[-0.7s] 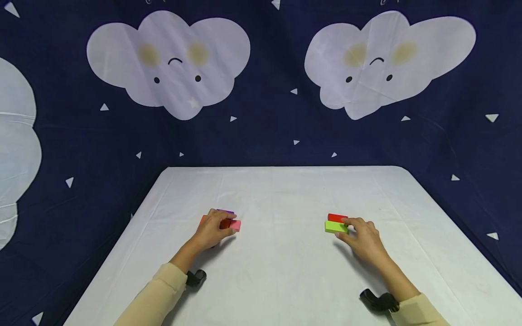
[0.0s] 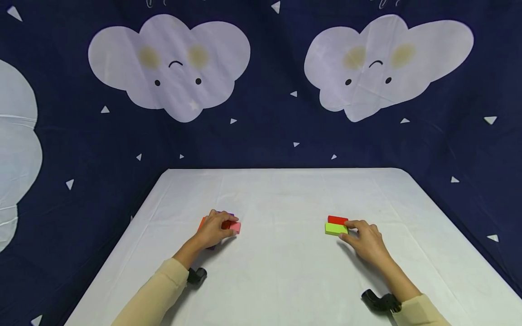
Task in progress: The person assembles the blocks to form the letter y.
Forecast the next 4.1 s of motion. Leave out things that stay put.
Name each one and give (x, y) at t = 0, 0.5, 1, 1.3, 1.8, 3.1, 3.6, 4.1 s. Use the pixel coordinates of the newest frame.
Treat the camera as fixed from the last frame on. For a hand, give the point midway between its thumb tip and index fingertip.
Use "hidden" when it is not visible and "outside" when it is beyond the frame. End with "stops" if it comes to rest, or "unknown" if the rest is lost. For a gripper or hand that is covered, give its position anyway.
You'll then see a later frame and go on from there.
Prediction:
small pink block: (235, 228) (235, 227) (235, 228) (235, 228) (235, 228) (251, 232) (259, 236) (267, 239)
lime green block: (336, 229) (336, 229) (336, 229) (336, 229) (337, 229) (323, 230) (313, 231) (308, 231)
left hand: (237, 227) (238, 227) (238, 228) (238, 228) (238, 228) (253, 232) (260, 236) (268, 240)
right hand: (345, 230) (345, 230) (344, 229) (343, 230) (344, 231) (330, 230) (319, 230) (314, 230)

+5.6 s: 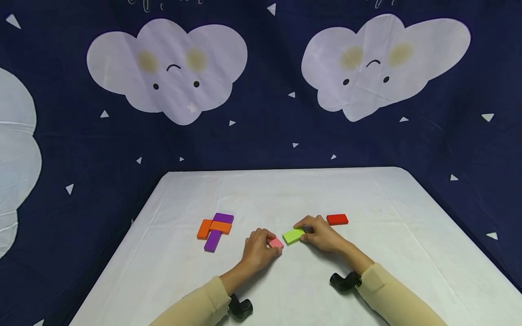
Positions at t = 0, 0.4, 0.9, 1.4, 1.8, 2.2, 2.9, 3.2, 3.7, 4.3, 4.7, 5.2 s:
left hand: (279, 245) (278, 244) (274, 243) (275, 244) (277, 245) (279, 245) (281, 245) (281, 244) (279, 241) (283, 236) (286, 236) (290, 236)
right hand: (299, 234) (299, 233) (301, 232) (299, 233) (298, 233) (296, 231) (294, 230) (294, 229) (296, 228) (306, 223) (317, 219) (329, 215)

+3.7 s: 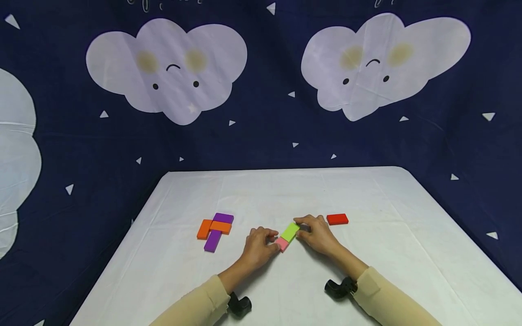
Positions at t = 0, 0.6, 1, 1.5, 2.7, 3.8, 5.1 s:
red block: (338, 219) (338, 219) (338, 219) (338, 219) (336, 219) (326, 216) (305, 221)
left hand: (279, 241) (283, 235) (286, 236) stops
right hand: (296, 228) (305, 223) (317, 219) (329, 215) (342, 217) (331, 215) (308, 219)

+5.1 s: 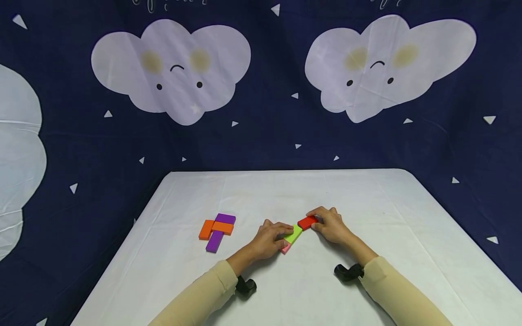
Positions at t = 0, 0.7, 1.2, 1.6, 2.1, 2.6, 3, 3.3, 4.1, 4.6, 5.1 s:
left hand: (291, 238) (291, 238) (291, 238) (291, 238) (291, 239) (292, 239) (292, 238) (285, 232) (260, 226) (245, 222) (227, 220)
right hand: (310, 221) (313, 218) (311, 220) (310, 219) (308, 218) (307, 219) (308, 218) (307, 220) (294, 231) stops

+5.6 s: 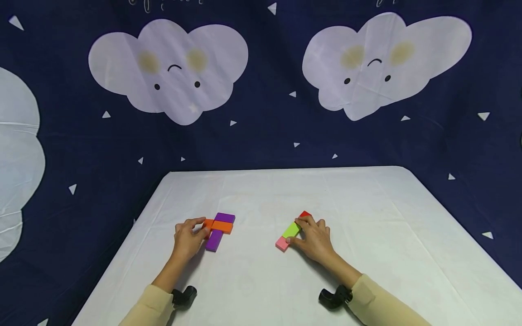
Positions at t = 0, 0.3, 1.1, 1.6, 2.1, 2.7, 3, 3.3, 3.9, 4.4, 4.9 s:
orange block: (206, 225) (205, 227) (201, 227) (201, 227) (202, 222) (226, 219) (238, 221) (249, 226) (262, 234) stops
left hand: (206, 224) (206, 227) (195, 230) (195, 230) (197, 225) (222, 219) (234, 221) (245, 225) (258, 230) stops

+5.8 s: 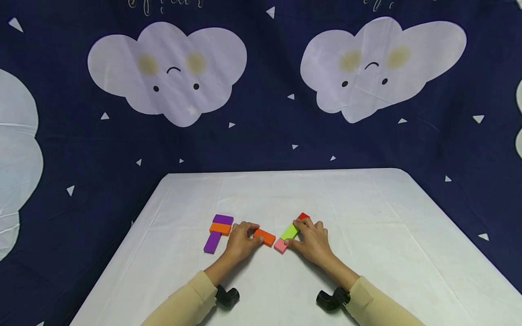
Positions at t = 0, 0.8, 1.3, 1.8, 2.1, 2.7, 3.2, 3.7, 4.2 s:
left hand: (261, 234) (266, 231) (267, 231) (267, 230) (267, 230) (264, 226) (234, 226) (216, 233) (214, 240)

